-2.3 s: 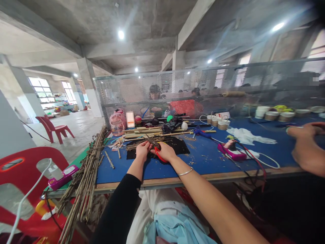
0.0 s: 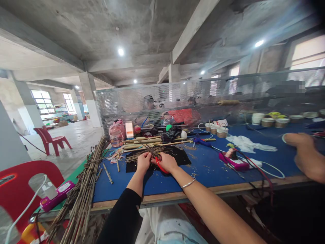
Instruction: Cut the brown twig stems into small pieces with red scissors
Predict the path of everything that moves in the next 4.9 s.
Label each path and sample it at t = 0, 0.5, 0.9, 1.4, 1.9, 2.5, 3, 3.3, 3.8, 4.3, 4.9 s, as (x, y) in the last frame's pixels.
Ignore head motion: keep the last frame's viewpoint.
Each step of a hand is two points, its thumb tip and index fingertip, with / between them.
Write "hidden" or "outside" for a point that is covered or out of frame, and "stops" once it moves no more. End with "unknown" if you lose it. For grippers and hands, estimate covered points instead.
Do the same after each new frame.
red-handled scissors: (157, 159) (157, 161) (156, 160) (156, 160) (157, 160) (159, 159) (157, 160) (158, 161) (157, 161) (171, 152) (173, 156)
left hand: (152, 153)/(153, 154) (150, 152)/(150, 153) (150, 153)/(151, 154) (150, 153)/(152, 154) (149, 152)/(152, 154) (150, 151)/(150, 152) (151, 152)/(150, 152) (152, 153)/(151, 153) (151, 153)/(150, 154) (153, 155)/(150, 155) (169, 166)/(168, 167)
right hand: (153, 161)/(160, 160) (152, 162)/(157, 158) (151, 163)/(157, 158) (151, 162)/(158, 159) (151, 161)/(159, 160) (154, 158)/(159, 157) (152, 162)/(157, 158) (152, 163)/(157, 159) (153, 163)/(159, 161) (162, 149)/(168, 158) (168, 154)/(171, 156)

